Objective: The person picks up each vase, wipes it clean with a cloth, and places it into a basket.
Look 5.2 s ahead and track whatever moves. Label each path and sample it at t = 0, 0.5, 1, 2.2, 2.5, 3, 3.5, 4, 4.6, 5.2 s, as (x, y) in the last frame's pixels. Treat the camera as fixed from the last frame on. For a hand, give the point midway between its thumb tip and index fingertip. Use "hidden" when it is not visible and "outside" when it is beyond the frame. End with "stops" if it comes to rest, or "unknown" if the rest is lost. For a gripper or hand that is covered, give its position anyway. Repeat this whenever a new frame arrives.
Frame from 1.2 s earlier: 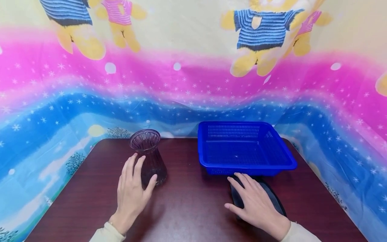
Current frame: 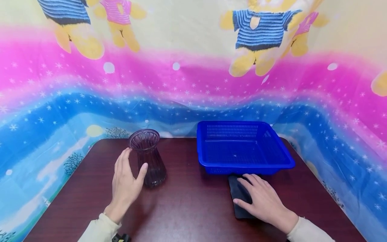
dark gray cloth: (248, 197) (248, 197) (248, 197) (248, 197) (248, 197) (252, 196) (252, 194) (250, 190) (248, 189) (247, 187)
left hand: (139, 157) (140, 151) (146, 146) (152, 147) stops
right hand: (237, 190) (244, 190) (245, 190) (246, 194) (246, 195) (246, 198) (246, 197) (247, 193) (250, 192) (249, 190)

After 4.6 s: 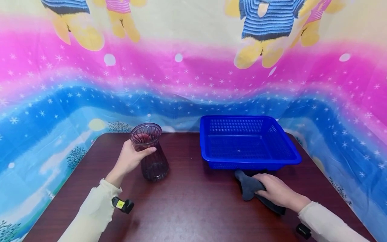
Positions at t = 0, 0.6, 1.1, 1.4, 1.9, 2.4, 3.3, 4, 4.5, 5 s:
dark gray cloth: (256, 190) (256, 189) (253, 188) (252, 188) (248, 187) (238, 187) (221, 186) (211, 183) (203, 181) (195, 176)
right hand: (254, 188) (253, 186) (251, 185) (249, 185) (244, 183) (234, 185) (220, 184) (209, 182) (201, 179) (193, 175)

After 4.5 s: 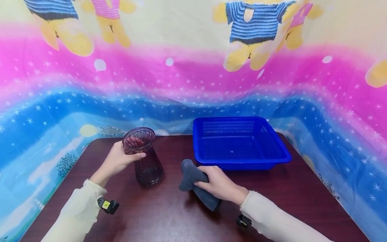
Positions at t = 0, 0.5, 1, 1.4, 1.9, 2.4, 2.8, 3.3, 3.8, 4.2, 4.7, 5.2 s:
dark gray cloth: (196, 182) (188, 178) (180, 171) (172, 167) (165, 164) (160, 163) (158, 163) (159, 164) (161, 170) (163, 175) (164, 178) (165, 181)
right hand: (195, 180) (186, 177) (180, 170) (173, 166) (165, 162) (161, 161) (159, 161) (160, 163) (163, 169) (165, 174) (167, 178) (168, 182)

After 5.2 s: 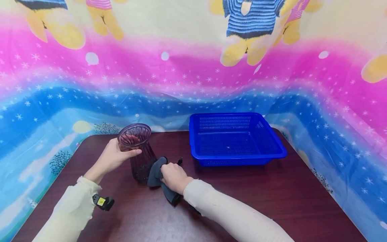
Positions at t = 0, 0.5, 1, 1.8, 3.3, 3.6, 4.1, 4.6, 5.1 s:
dark gray cloth: (161, 178) (162, 178) (162, 178) (155, 168) (154, 163) (155, 166) (159, 172) (161, 176) (161, 175)
right hand: (164, 179) (164, 178) (164, 177) (158, 167) (156, 162) (159, 165) (162, 173) (164, 178) (164, 175)

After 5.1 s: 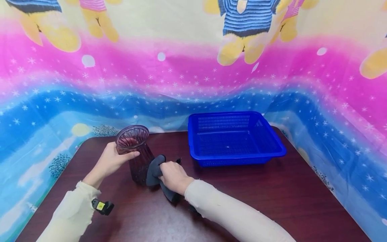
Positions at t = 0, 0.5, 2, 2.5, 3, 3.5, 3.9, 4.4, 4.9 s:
dark gray cloth: (160, 176) (155, 169) (154, 167) (156, 171) (159, 175) (161, 178) (161, 178) (158, 173) (154, 166)
right hand: (163, 176) (158, 168) (157, 165) (159, 170) (162, 174) (165, 178) (164, 177) (161, 172) (156, 166)

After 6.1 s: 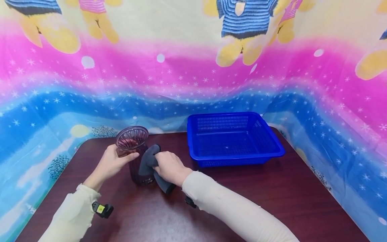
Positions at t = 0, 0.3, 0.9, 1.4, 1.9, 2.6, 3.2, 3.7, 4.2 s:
dark gray cloth: (153, 167) (156, 170) (160, 175) (161, 177) stops
right hand: (156, 166) (159, 170) (163, 176) (164, 179) stops

